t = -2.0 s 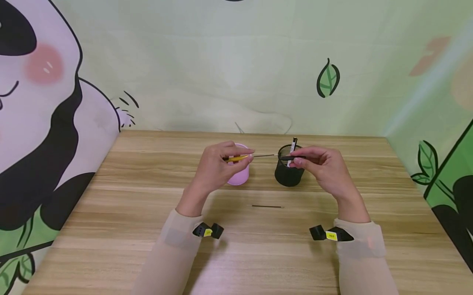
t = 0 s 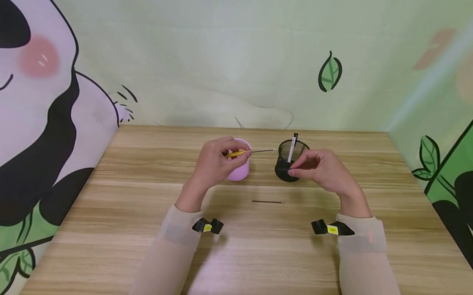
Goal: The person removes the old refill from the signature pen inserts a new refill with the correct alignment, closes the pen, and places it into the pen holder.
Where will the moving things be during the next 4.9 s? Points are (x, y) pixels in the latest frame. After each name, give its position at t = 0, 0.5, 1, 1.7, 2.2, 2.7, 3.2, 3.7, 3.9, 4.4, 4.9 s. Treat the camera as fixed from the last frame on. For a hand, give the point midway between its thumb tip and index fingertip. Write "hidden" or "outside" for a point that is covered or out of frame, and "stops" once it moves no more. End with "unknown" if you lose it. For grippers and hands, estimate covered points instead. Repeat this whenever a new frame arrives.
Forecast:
black pen front section: (285, 170) (286, 176) (284, 175) (284, 179) (284, 186) (283, 192) stops
right hand: (285, 170) (285, 176) (282, 175) (281, 179) (281, 185) (279, 190) (278, 191) (277, 191) (277, 190) stops

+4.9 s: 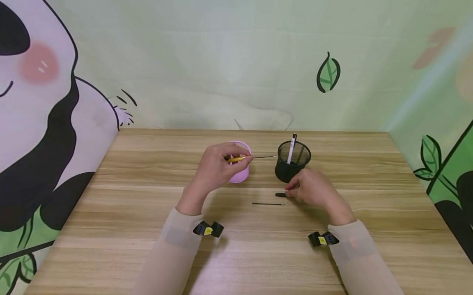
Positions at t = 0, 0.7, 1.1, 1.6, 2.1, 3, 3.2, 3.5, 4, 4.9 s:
yellow pen barrel: (237, 159) (239, 160) (240, 163) (241, 165) (241, 166) (244, 169) stops
thin pen refill: (262, 157) (262, 159) (264, 162) (265, 166) (265, 167) (267, 169) stops
left hand: (247, 159) (249, 160) (249, 162) (251, 165) (251, 166) (254, 170) (253, 170) (254, 170) stops
right hand: (279, 189) (277, 180) (274, 173) (272, 166) (271, 168) (271, 170) (270, 169) (270, 170) (270, 170) (267, 173)

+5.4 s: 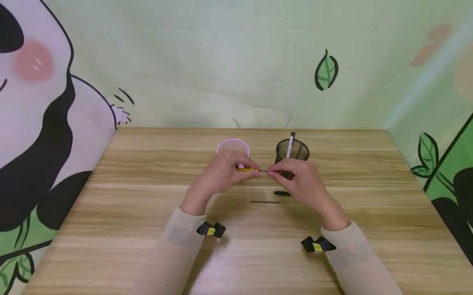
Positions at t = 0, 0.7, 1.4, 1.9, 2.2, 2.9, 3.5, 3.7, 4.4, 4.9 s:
yellow pen barrel: (246, 170) (246, 170) (243, 168) (240, 167) (240, 166) (239, 166) (235, 164) stops
left hand: (255, 172) (255, 173) (253, 171) (251, 169) (250, 169) (249, 168) (246, 166) stops

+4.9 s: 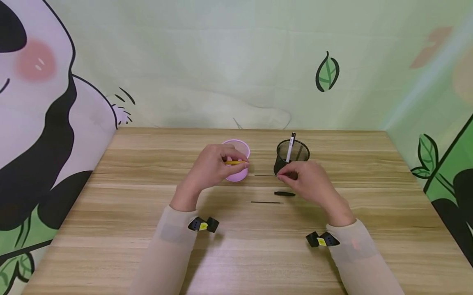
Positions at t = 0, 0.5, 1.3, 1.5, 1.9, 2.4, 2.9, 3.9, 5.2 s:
thin pen refill: (266, 175) (267, 182) (266, 187) stops
right hand: (272, 175) (273, 180) (269, 184) (269, 185) (268, 185) (269, 184) (268, 183) (268, 189) (269, 199)

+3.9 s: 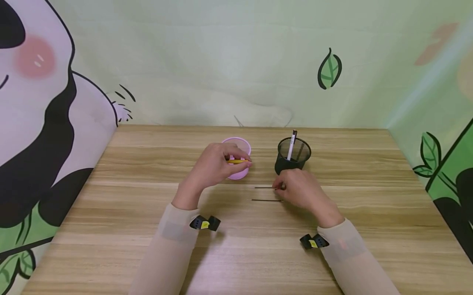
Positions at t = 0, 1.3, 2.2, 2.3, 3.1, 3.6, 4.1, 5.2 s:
thin pen refill: (267, 200) (266, 202) (267, 191) (267, 191) (263, 181) (266, 170) (268, 165) (263, 164)
right hand: (268, 187) (270, 197) (271, 188) (271, 188) (268, 179) (274, 171) (275, 168) (271, 163)

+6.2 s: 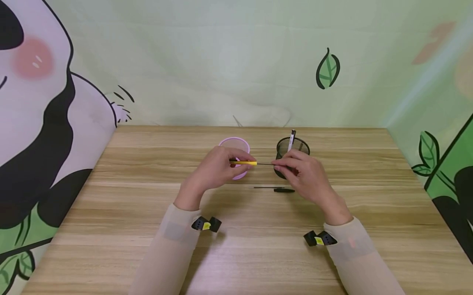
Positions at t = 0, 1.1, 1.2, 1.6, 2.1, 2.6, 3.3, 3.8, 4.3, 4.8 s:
right hand: (269, 165) (269, 165) (269, 165) (268, 166) (266, 167) (265, 170) (270, 169) (276, 176) (284, 185) (284, 186)

